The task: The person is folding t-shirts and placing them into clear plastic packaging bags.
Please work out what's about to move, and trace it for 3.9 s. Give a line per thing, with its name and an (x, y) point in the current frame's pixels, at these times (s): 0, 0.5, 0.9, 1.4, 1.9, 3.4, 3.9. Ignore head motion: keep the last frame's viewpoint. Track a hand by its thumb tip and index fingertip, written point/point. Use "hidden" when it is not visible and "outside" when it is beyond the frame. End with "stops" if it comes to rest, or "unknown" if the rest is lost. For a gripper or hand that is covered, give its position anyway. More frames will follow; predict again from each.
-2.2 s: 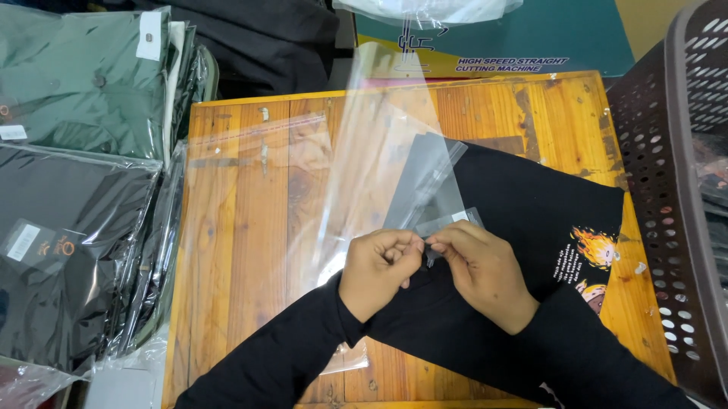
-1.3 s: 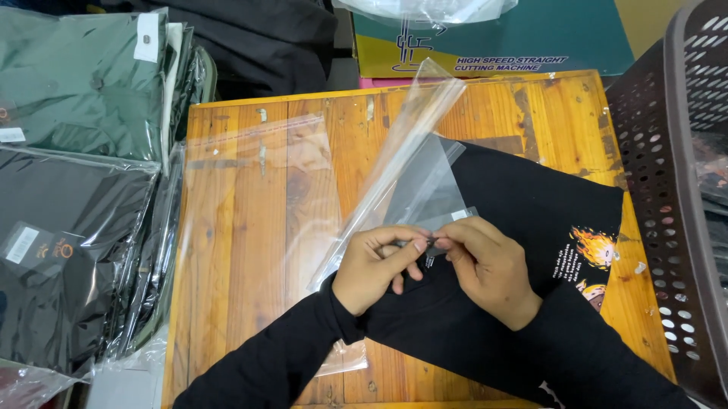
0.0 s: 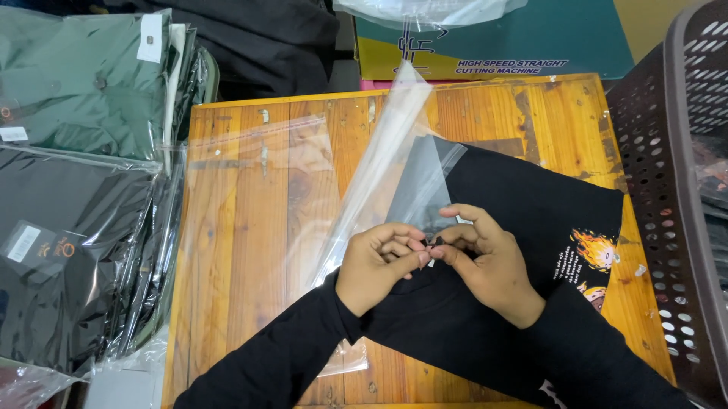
folded black printed t-shirt: (500, 270) (500, 270) (500, 270) (500, 270) (500, 270) (478, 280) (481, 301)
clear plastic packaging bag: (392, 170) (392, 170) (392, 170) (392, 170) (392, 170) (329, 183) (311, 193)
dark hang tag with barcode: (453, 227) (451, 227) (442, 231) (439, 237) (448, 234) (478, 291) (478, 291)
left hand: (429, 258)/(425, 236) (426, 255)/(430, 246) (418, 254)/(421, 257) (424, 248)/(400, 272) (408, 242)/(413, 230) (347, 219)/(330, 174) (305, 188)/(292, 153)
right hand: (436, 249)/(441, 212) (439, 246)/(446, 210) (445, 243)/(436, 214) (448, 249)/(433, 225) (464, 226)/(461, 202) (467, 202)/(484, 163) (506, 234)/(525, 220)

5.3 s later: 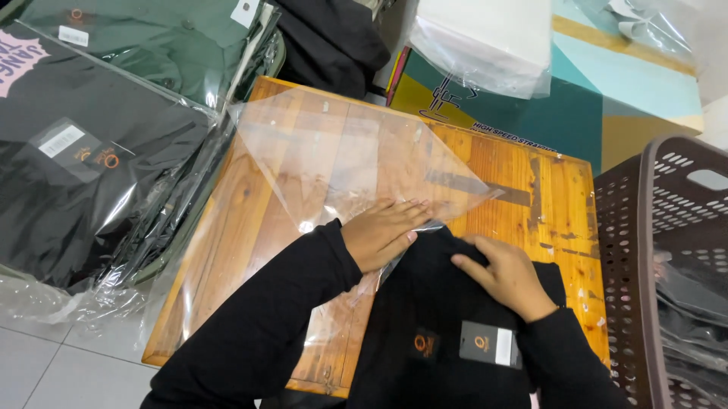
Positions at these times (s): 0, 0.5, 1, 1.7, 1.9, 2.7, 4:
folded black printed t-shirt: (457, 329) (463, 297) (474, 289) (483, 288) (482, 288) (474, 275) (476, 280)
clear plastic packaging bag: (362, 165) (359, 182) (363, 197) (366, 195) (369, 193) (377, 190) (406, 182)
left hand: (414, 235)/(434, 212) (420, 277)/(437, 218) (339, 290)/(354, 265) (356, 284)/(352, 284) (353, 282)/(351, 280) (355, 277)/(350, 285) (349, 266)/(329, 229)
right hand: (455, 263)/(460, 244) (480, 214)/(500, 213) (371, 369)/(392, 306) (404, 321)/(394, 285) (382, 328)/(380, 287) (369, 294)/(370, 256) (428, 276)/(419, 265)

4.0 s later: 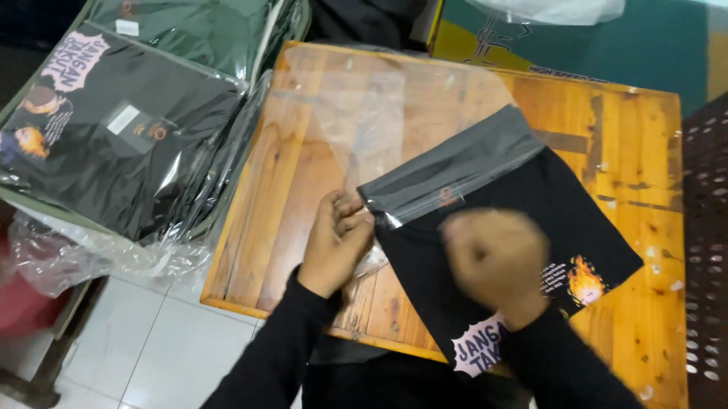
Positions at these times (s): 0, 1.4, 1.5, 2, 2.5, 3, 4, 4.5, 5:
folded black printed t-shirt: (500, 233) (499, 268) (497, 273) (497, 271) (494, 268) (492, 260) (481, 241) (487, 243) (489, 247)
clear plastic packaging bag: (419, 131) (554, 156) (541, 157) (530, 165) (515, 164) (498, 149) (496, 143) (513, 145) (506, 155)
left hand: (368, 222)/(349, 187) (412, 175)/(418, 158) (417, 171)/(425, 165) (402, 186)/(395, 161) (402, 173)/(403, 167) (414, 198)/(414, 181) (427, 221)/(430, 174) (404, 196)/(423, 162) (391, 207)/(407, 178)
right hand: (445, 230)/(437, 219) (592, 223)/(588, 204) (580, 233)/(585, 216) (606, 245)/(595, 223) (535, 267)/(548, 272) (414, 245)/(411, 206) (570, 223)/(577, 206) (601, 230)/(602, 219) (604, 245)/(612, 267)

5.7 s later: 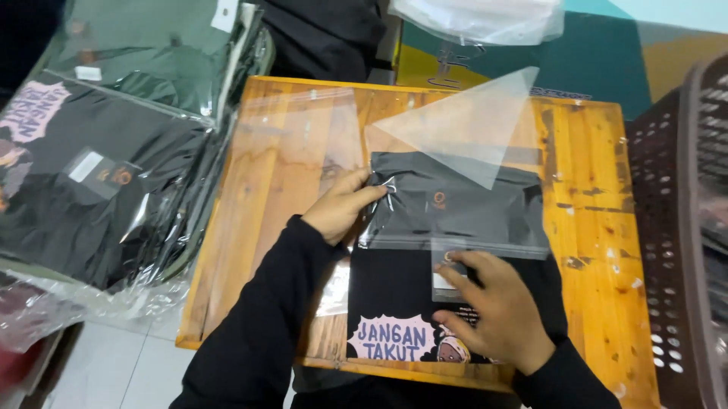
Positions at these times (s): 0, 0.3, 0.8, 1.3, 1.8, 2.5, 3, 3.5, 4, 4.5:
folded black printed t-shirt: (453, 259) (455, 261) (450, 264) (451, 291) (443, 294) (451, 294) (457, 293) (464, 285) (461, 287) (466, 303)
clear plastic packaging bag: (457, 168) (454, 165) (452, 155) (460, 166) (465, 166) (466, 158) (461, 166) (475, 173) (471, 201) (469, 246)
dark hang tag with barcode: (449, 270) (466, 289) stops
left hand: (387, 191)/(395, 185) (401, 202)/(398, 183) (389, 198)/(386, 177) (392, 244)/(381, 215) (543, 225)/(549, 226) (559, 227)/(568, 212) (378, 225)/(357, 205) (397, 226)/(393, 201) (394, 241)/(401, 224) (393, 302)/(398, 271)
right hand: (439, 306)/(442, 263) (550, 196)/(564, 184) (531, 202)/(539, 175) (548, 286)/(571, 247) (542, 326)/(573, 301) (547, 332)/(575, 297) (537, 244)/(544, 233) (552, 247)/(572, 215) (551, 279)/(568, 244) (557, 350)/(581, 310)

